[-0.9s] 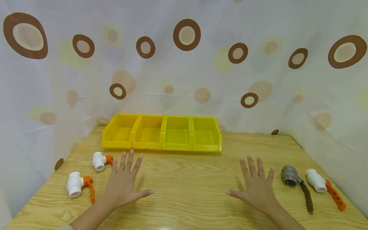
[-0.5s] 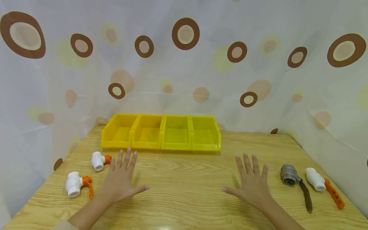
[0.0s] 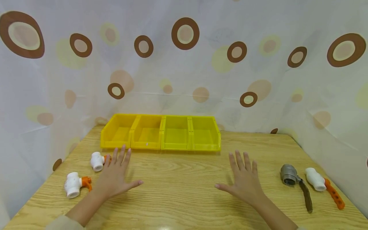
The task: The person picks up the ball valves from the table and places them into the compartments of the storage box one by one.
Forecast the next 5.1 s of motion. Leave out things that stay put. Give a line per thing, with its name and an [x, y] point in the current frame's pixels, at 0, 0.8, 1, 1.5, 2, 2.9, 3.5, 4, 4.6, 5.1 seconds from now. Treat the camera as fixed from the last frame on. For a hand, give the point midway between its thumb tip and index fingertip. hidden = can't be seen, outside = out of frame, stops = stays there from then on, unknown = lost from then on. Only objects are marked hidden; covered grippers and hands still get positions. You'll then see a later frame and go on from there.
left hand: [143, 162] [134, 156] [133, 154] [131, 150] [131, 149] unknown
right hand: [226, 165] [217, 160] [215, 159] unknown

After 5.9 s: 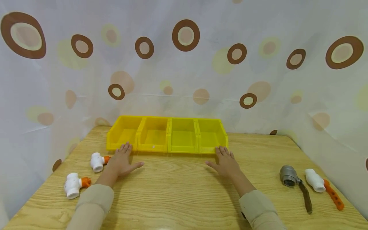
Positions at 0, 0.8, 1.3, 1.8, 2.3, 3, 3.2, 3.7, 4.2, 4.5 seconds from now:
yellow four-compartment storage box: [169, 136] [170, 136] [171, 136] [171, 137] [173, 137] [175, 137] [176, 138] [178, 138] stops
left hand: [144, 152] [139, 150] stops

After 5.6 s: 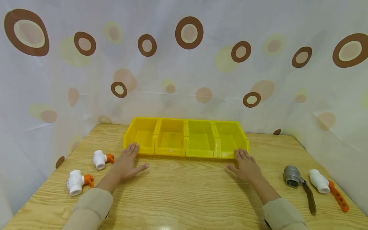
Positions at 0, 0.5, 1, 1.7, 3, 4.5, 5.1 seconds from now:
yellow four-compartment storage box: [186, 139] [187, 139] [188, 140] [189, 141] hidden hidden [192, 145]

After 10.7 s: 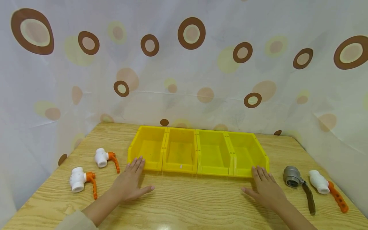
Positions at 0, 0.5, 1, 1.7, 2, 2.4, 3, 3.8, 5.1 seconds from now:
yellow four-compartment storage box: [197, 152] [197, 153] [197, 154] [197, 155] [197, 155] [197, 156] [197, 157] [197, 158] [197, 161]

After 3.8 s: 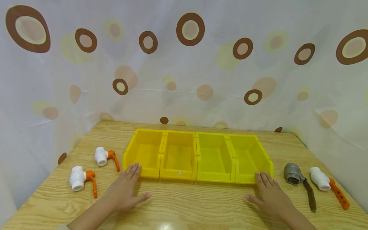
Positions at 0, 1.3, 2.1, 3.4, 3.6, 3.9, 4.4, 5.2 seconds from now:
left hand: [152, 176] [151, 180] [152, 181] [146, 172] [143, 169] [139, 163] [128, 157] [121, 153]

